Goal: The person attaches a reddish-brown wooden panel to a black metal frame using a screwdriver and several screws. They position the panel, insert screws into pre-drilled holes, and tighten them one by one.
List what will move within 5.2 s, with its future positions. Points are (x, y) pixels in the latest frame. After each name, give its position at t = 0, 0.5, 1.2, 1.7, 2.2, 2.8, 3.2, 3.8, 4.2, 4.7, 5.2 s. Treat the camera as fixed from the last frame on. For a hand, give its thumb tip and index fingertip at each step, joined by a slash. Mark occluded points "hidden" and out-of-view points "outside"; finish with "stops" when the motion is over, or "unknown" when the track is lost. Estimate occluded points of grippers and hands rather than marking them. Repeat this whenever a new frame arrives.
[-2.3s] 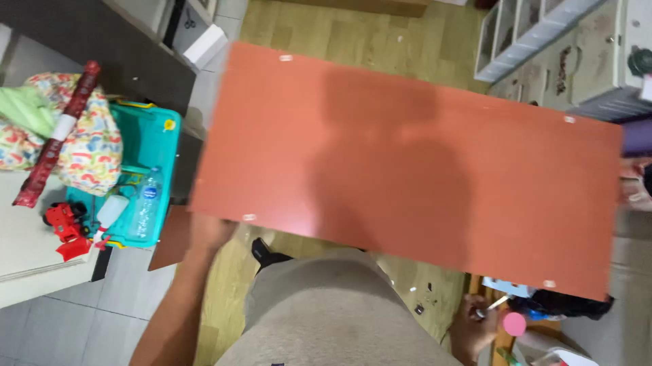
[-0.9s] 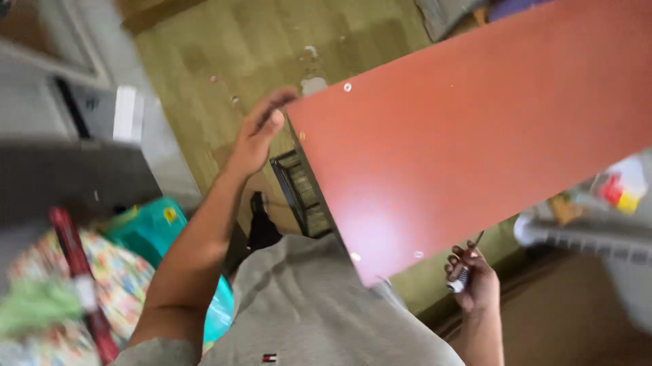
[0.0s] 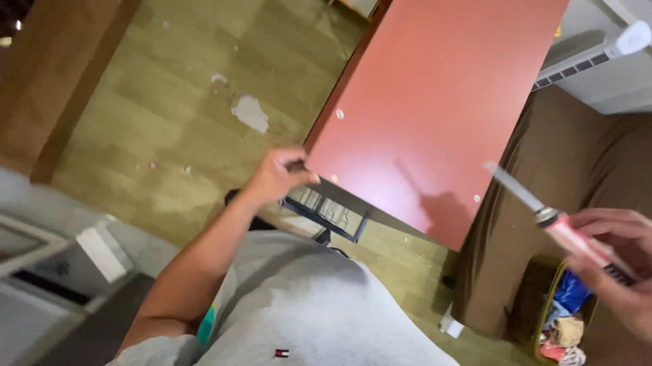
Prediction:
screwdriver with American flag handle: (565, 232) (440, 228) (406, 219) (405, 218) (385, 181) (398, 198) (411, 171) (408, 183) (406, 177) (402, 175) (408, 171)
long metal screw: (334, 179) (348, 198) (368, 226) (369, 225) (366, 218) (365, 217) (356, 208) hidden hidden hidden hidden
left hand: (316, 179)/(314, 172) (350, 208)/(360, 194) (352, 205)/(356, 199) (353, 207)/(358, 198) (353, 204)/(359, 197) (353, 205)/(359, 199) (321, 198)/(321, 177) (388, 205)/(402, 190) (389, 202)/(410, 186) (393, 205)/(409, 169) (368, 191)/(392, 178)
right hand: (573, 248)/(583, 226) (437, 245)/(456, 229) (401, 239)/(425, 215) (400, 235)/(427, 216) (377, 217)/(386, 187) (409, 209)/(446, 187) (386, 172)/(426, 145) (388, 191)/(431, 197) (382, 181)/(423, 175) (386, 180)/(423, 180) (399, 192)/(404, 161)

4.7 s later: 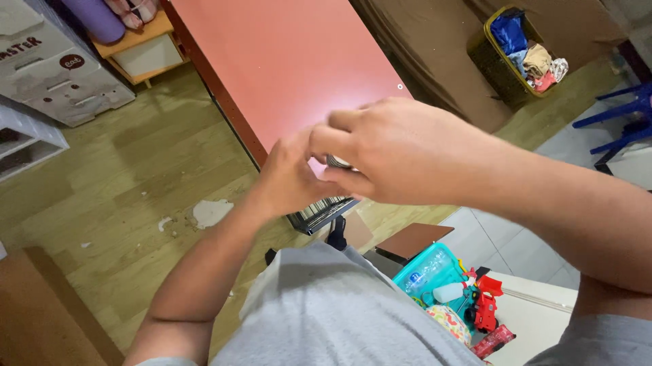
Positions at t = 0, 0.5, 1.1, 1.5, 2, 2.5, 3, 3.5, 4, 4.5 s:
screwdriver with American flag handle: (336, 163) (337, 168) (351, 165) (360, 180) (484, 113) (469, 118) (461, 117) (453, 113) (452, 131) (449, 114)
left hand: (356, 183)/(335, 148) (330, 191)/(333, 164) (327, 191)/(325, 180) (329, 190)/(320, 183) (289, 215)/(292, 203) (305, 216)/(293, 222) (289, 225)/(296, 204) (279, 222)/(299, 204) (276, 218)/(298, 199) (287, 219)/(284, 210)
right hand: (332, 180)/(353, 148) (349, 188)/(326, 167) (338, 191)/(329, 162) (357, 197)/(349, 168) (466, 134)/(485, 98) (455, 132)/(471, 104) (442, 132)/(462, 104) (431, 125)/(460, 98) (438, 149)/(453, 121) (445, 128)/(461, 96)

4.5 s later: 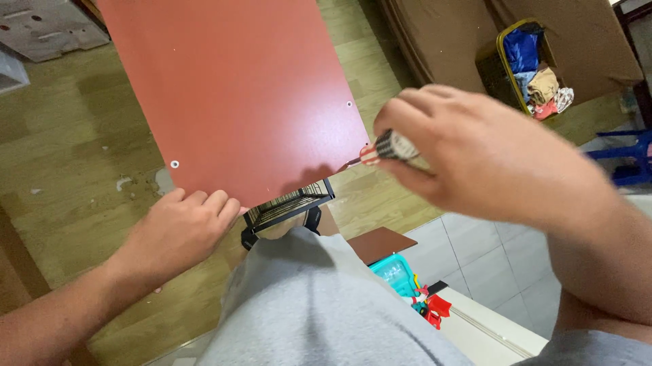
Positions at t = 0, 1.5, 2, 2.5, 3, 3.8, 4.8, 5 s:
left hand: (224, 221)/(223, 211) (237, 221)/(218, 223) (222, 223)/(227, 212) (214, 221)/(231, 207) (212, 221)/(224, 209) (226, 227)/(219, 207) (242, 221)/(225, 213) (226, 224)/(230, 212)
right hand: (374, 165)/(398, 130) (387, 170)/(389, 137) (374, 175)/(381, 137) (379, 169)/(389, 136) (381, 184)/(379, 140) (378, 179)/(377, 142) (373, 171)/(379, 143) (372, 170)/(386, 137)

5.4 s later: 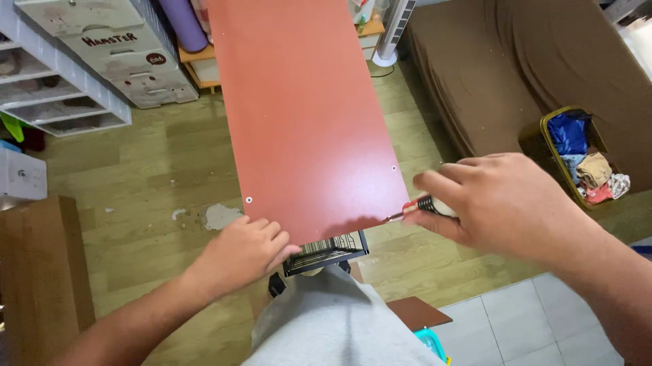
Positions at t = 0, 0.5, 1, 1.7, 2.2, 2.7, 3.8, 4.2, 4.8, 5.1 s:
screwdriver with American flag handle: (423, 205) (424, 217) (419, 207) (411, 215) (410, 203) (412, 208) (418, 201) (416, 205) (408, 208) (397, 198)
left hand: (293, 252)/(274, 246) (290, 249)/(275, 249) (286, 249)/(267, 253) (281, 247)/(264, 250) (285, 242)/(265, 241) (279, 231)/(259, 252) (326, 229)/(314, 228) (369, 222)/(365, 212) (359, 211)/(355, 203) (361, 207)/(357, 201)
right hand: (414, 220)/(430, 194) (424, 228)/(424, 202) (411, 221)/(422, 191) (409, 225)/(406, 197) (402, 219)/(412, 188) (413, 215)/(415, 193) (415, 212)/(419, 193) (423, 222)/(399, 203) (406, 217)/(406, 195) (398, 212)/(395, 186)

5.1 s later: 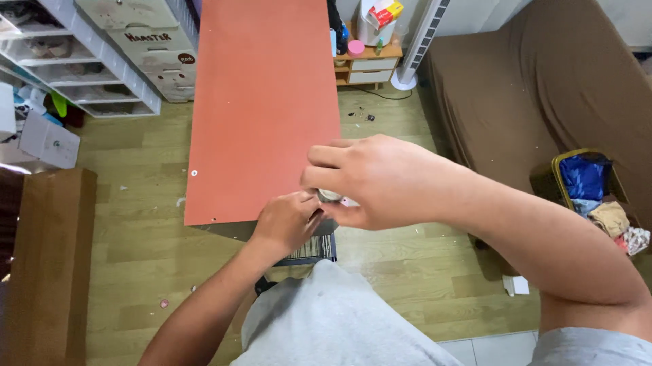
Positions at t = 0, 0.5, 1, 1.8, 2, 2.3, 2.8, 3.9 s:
screwdriver with American flag handle: (328, 196) (368, 184) (454, 219) (471, 168) (450, 161) (446, 164) (418, 153) (404, 160)
left hand: (324, 213)/(322, 207) (332, 217)/(318, 216) (309, 233)/(309, 228) (306, 227)/(297, 244) (304, 249)/(287, 249) (303, 280)/(314, 278) (312, 289)/(325, 286) (314, 281)/(328, 279)
right hand: (327, 209)/(327, 185) (383, 200)/(375, 174) (467, 224)/(479, 206) (469, 159)/(469, 150) (437, 155)/(435, 144) (357, 224)/(363, 212) (333, 230)/(337, 215) (338, 237)/(338, 225)

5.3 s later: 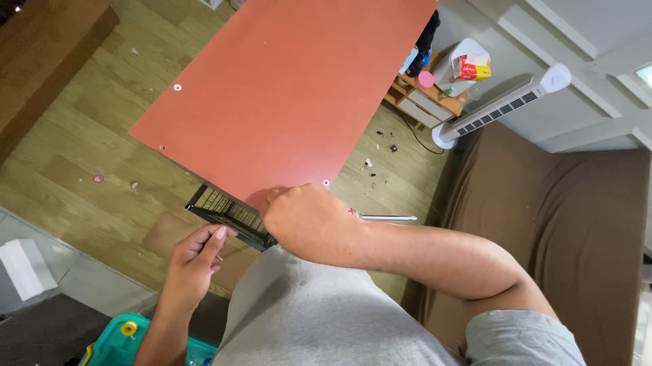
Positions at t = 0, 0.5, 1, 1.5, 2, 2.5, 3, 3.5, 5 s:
screwdriver with American flag handle: (362, 216) (341, 197) (452, 132) (431, 59) (485, 45) (538, 13) outside outside outside
long metal screw: (218, 258) hidden hidden hidden hidden (336, 118) stops
long metal screw: hidden hidden hidden (346, 78) (353, 107) stops
left hand: (221, 232)/(235, 236) (195, 226)/(204, 225) (235, 225)/(217, 230) (345, 76)/(327, 71) (368, 109)/(346, 111) (411, 125)/(399, 127) (469, 30)/(464, 29) (453, 30)/(439, 10) outside
right hand: (288, 222)/(288, 213) (265, 224)/(265, 217) (383, 175)/(373, 163) (364, 77)/(361, 73) (474, 55)/(466, 25) outside outside outside outside

